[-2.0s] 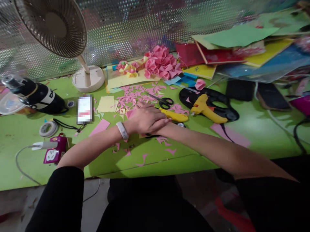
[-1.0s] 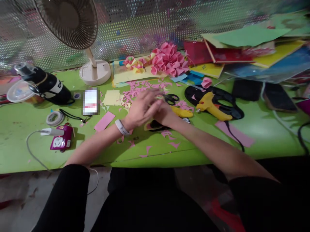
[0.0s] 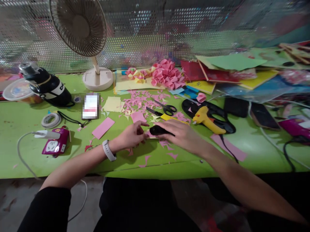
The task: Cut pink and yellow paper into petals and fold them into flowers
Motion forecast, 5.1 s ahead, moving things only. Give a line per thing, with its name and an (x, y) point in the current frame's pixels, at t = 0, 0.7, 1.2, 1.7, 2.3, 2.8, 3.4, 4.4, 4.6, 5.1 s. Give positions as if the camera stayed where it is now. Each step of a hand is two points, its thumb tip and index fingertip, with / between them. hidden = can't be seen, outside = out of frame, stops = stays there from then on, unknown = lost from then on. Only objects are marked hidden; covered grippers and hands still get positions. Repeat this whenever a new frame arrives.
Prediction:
black stapler: (165, 131) (155, 96) (159, 96) stops
pink and yellow folded paper petal: (150, 135) (142, 113) (141, 114) (139, 114) (138, 114) (139, 115) (142, 121) (142, 126) (141, 125) (140, 113)
left hand: (151, 135)/(149, 128) (140, 114)/(139, 116) (140, 114)/(139, 117) (139, 113)/(139, 115) (139, 113)/(139, 115) (140, 113)/(139, 115) (142, 117)/(140, 121) (147, 130)/(143, 122) (146, 129)/(141, 120) (139, 118)/(137, 109)
right hand: (159, 134)/(151, 125) (148, 101)/(145, 96) (146, 113)/(142, 111) (143, 117)/(141, 114) (143, 118)/(140, 114) (143, 118)/(139, 116) (140, 122)/(134, 116) (142, 120)/(137, 117) (142, 121)/(137, 114) (144, 113)/(142, 106)

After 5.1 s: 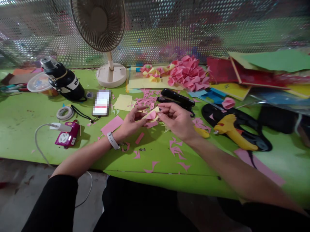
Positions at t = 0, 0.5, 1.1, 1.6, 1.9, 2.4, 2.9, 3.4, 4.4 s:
left hand: (151, 120)/(149, 109) (147, 115)/(148, 112) (148, 116)/(148, 114) (149, 119)/(150, 115) (149, 120)/(152, 116) (148, 121)/(153, 116) (150, 121)/(154, 118) (151, 124)/(156, 121) (145, 112)/(144, 112)
right hand: (156, 115)/(156, 107) (154, 117)/(155, 112) (154, 117)/(153, 116) (153, 121)/(154, 120) (153, 122)/(151, 118) (153, 119)/(151, 120) (151, 123)/(145, 119) (151, 123)/(145, 122) (158, 112)/(154, 109)

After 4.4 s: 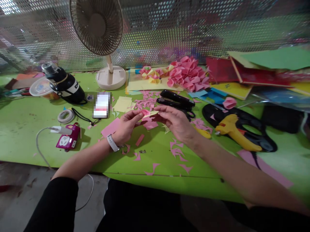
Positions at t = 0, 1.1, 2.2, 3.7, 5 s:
pink and yellow folded paper petal: (150, 115) (150, 115) (150, 118) (157, 115) (152, 120)
left hand: (145, 114)/(143, 114) (145, 115)/(144, 114) (148, 118)/(149, 116) (142, 113)/(145, 104) (146, 121)/(150, 117)
right hand: (157, 113)/(153, 110) (158, 113)/(155, 110) (153, 119)/(151, 115) (154, 118)/(152, 118) (151, 121)/(148, 121)

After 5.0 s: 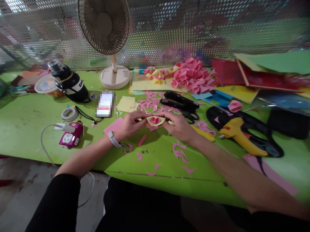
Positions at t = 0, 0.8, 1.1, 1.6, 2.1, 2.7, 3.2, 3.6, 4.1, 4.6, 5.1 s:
pink and yellow folded paper petal: (155, 121) (155, 123) (156, 123) (155, 122) (154, 121) (154, 122) (155, 118) (154, 120) (151, 119) (143, 119) (143, 118)
small folded pink paper strip: (142, 140) (142, 140) (142, 140) (142, 140) (142, 140) (142, 140) (142, 140) (142, 140) (142, 140) (142, 141) (146, 123)
left hand: (149, 121)/(154, 118) (147, 123)/(153, 118) (150, 125)/(153, 119) (151, 125)/(154, 119) (151, 140)/(155, 120) (150, 122)/(156, 114) (148, 121)/(154, 111) (148, 121)/(153, 113) (145, 119)/(147, 116) (138, 121)/(141, 117) (145, 111)/(142, 117)
right hand: (155, 121)/(151, 121) (160, 121)/(151, 118) (159, 122)/(151, 119) (157, 123)/(153, 126) (151, 136)/(145, 117) (155, 125)/(148, 120) (157, 122)/(154, 115) (156, 120)/(153, 117) (154, 122)/(152, 118) (145, 141)/(147, 140) (149, 129)/(152, 128)

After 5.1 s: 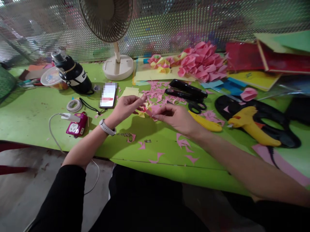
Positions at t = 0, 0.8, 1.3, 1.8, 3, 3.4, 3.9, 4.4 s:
small folded pink paper strip: (149, 112) (154, 107) (152, 106) (150, 107) (157, 112) (159, 115) (159, 118) (158, 117)
black-handled scissors: (193, 106) (193, 106) (194, 103) (199, 105) (181, 101) (171, 108) (167, 113) (170, 111)
left hand: (148, 99)/(145, 106) (152, 110)/(151, 112) (153, 109)/(151, 112) (152, 108)/(151, 112) (151, 119)/(159, 116) (152, 122)/(159, 120) (151, 122)/(158, 118) (158, 122)/(161, 118)
right hand: (152, 117)/(155, 117) (155, 111)/(153, 114) (195, 109)/(197, 104) (202, 110)/(207, 109) (174, 109)/(177, 99) (166, 122)/(167, 105) (165, 126)/(163, 106) (166, 124)/(164, 106)

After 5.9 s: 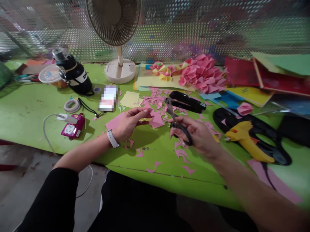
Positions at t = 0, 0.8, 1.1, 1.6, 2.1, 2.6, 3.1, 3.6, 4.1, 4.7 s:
black-handled scissors: (176, 122) (165, 131) stops
left hand: (150, 111)/(150, 112) (146, 106)/(145, 110) (146, 107)/(144, 111) (146, 107)/(145, 111) (146, 109)/(145, 112) (146, 109)/(146, 112) (147, 108)/(146, 112) (147, 109)/(146, 112) (145, 107)/(146, 110) (145, 105)/(144, 110)
right hand: (170, 130)/(169, 125) (158, 142)/(158, 132) stops

